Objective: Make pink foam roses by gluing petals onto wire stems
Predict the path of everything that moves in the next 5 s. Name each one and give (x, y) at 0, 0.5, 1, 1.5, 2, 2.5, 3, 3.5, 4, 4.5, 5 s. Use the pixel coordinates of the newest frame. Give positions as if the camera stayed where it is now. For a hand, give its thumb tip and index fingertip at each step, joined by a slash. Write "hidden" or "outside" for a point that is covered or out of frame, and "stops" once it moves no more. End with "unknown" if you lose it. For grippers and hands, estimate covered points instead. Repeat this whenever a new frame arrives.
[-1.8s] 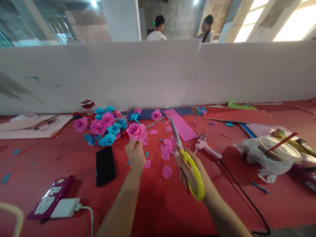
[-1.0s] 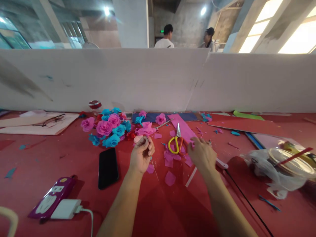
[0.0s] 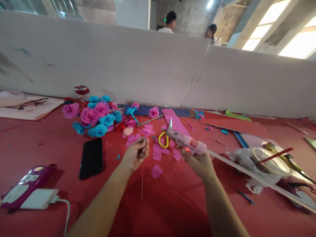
pink hot glue gun: (187, 142) (175, 142) (173, 143) (174, 143) (173, 145) (172, 146) (175, 145) (171, 146) stops
right hand: (180, 148)/(180, 149) (167, 154)/(172, 159) (166, 154)/(168, 157) (166, 153)/(167, 156) (166, 156)/(166, 155) (165, 155)/(168, 156) (168, 154)/(166, 152) (165, 155)/(164, 151) (166, 155)/(164, 153) (167, 154)/(166, 156) (165, 154)/(165, 151)

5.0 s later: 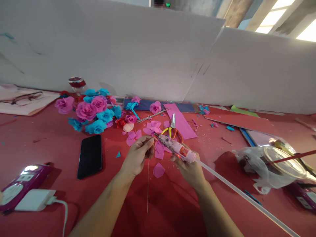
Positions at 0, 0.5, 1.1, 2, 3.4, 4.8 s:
pink foam rose on wire stem: (153, 128) (153, 128) (131, 129) (147, 127) (159, 141) (147, 131)
pink hot glue gun: (177, 147) (177, 147) (204, 135) (206, 142) stops
left hand: (157, 139)/(154, 141) (156, 140)/(154, 142) (135, 134)/(136, 140) (158, 142)/(156, 140) (127, 138)/(133, 132) (151, 131)/(150, 134)
right hand: (169, 154)/(168, 150) (169, 154)/(168, 148) (199, 141)/(201, 141) (151, 146)/(150, 150) (158, 158)/(156, 161) (166, 128)/(161, 134)

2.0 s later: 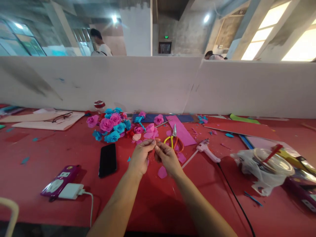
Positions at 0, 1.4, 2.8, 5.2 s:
pink foam rose on wire stem: (151, 132) (160, 143) (151, 136) (111, 131)
left hand: (158, 142)/(157, 142) (138, 138)/(141, 135) (154, 136)/(153, 139) (127, 131)/(123, 133)
right hand: (154, 146)/(153, 150) (159, 154)/(159, 159) (163, 132)/(161, 137) (174, 149)/(172, 146)

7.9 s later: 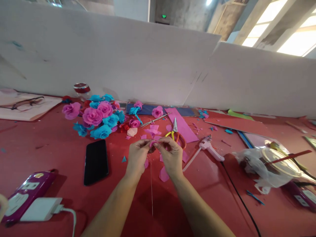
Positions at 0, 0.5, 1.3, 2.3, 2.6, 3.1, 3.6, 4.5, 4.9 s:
pink foam rose on wire stem: (154, 131) (156, 132) (158, 132) (162, 130) (157, 132) (157, 132) (155, 134) (159, 132) (156, 135)
pink foam petal: (156, 139) (157, 138) (158, 137) (158, 136) (152, 138) (152, 139) (150, 139) (151, 138) (151, 141)
left hand: (157, 141)/(155, 142) (159, 143)/(159, 144) (160, 143)/(161, 142) (155, 142)/(155, 140) (155, 142)/(155, 136) (152, 140)/(153, 136) (153, 142)/(152, 143) (145, 144)/(143, 139) (152, 143)/(152, 139)
right hand: (155, 143)/(157, 143) (161, 138)/(163, 140) (162, 140)/(170, 139) (162, 140)/(162, 139) (159, 143)/(159, 140) (157, 144)/(157, 141) (155, 146)/(155, 144) (159, 144)/(160, 143) (157, 147)/(157, 145)

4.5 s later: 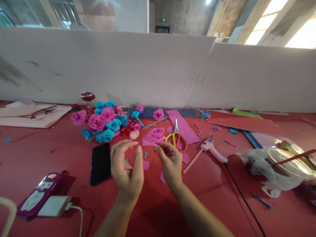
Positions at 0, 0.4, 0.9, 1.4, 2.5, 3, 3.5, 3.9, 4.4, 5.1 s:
pink foam rose on wire stem: (156, 135) (153, 137) (155, 139) (167, 135) (140, 136) (138, 130) (152, 141) (150, 143) (153, 147) (156, 148)
pink foam petal: (149, 141) (148, 143) (150, 146) (164, 142) (146, 143) (150, 136) (169, 136) (170, 138) (173, 140) (172, 142)
left hand: (142, 146)/(140, 141) (150, 145)/(150, 141) (152, 148)/(153, 145) (149, 150)/(153, 150) (141, 140)/(140, 133) (140, 135)/(142, 132) (150, 140)/(153, 138) (154, 143)/(153, 138) (156, 145)/(154, 142) (156, 146)/(155, 146)
right hand: (157, 146)/(157, 145) (154, 149)/(155, 147) (154, 150)/(155, 150) (162, 149)/(164, 151) (152, 139)/(150, 135) (153, 140)/(155, 138) (172, 138)/(173, 134) (172, 139)/(171, 139) (171, 142)/(168, 142) (169, 144)/(166, 151)

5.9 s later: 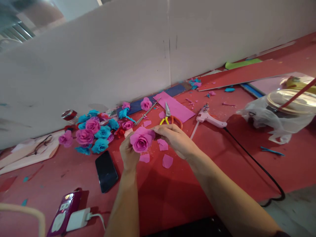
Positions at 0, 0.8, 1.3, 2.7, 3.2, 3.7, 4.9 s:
pink foam rose on wire stem: (142, 140) (140, 141) (142, 142) (132, 141) (122, 133) (108, 126) (146, 135)
pink foam petal: (151, 134) (147, 134) (149, 136) (145, 135) hidden hidden (159, 137)
right hand: (154, 130)/(150, 137) (155, 121)/(148, 135) (157, 120)/(146, 134) (143, 139)/(141, 138) (144, 137)/(140, 131) (190, 126)/(185, 122) (163, 136)/(165, 139)

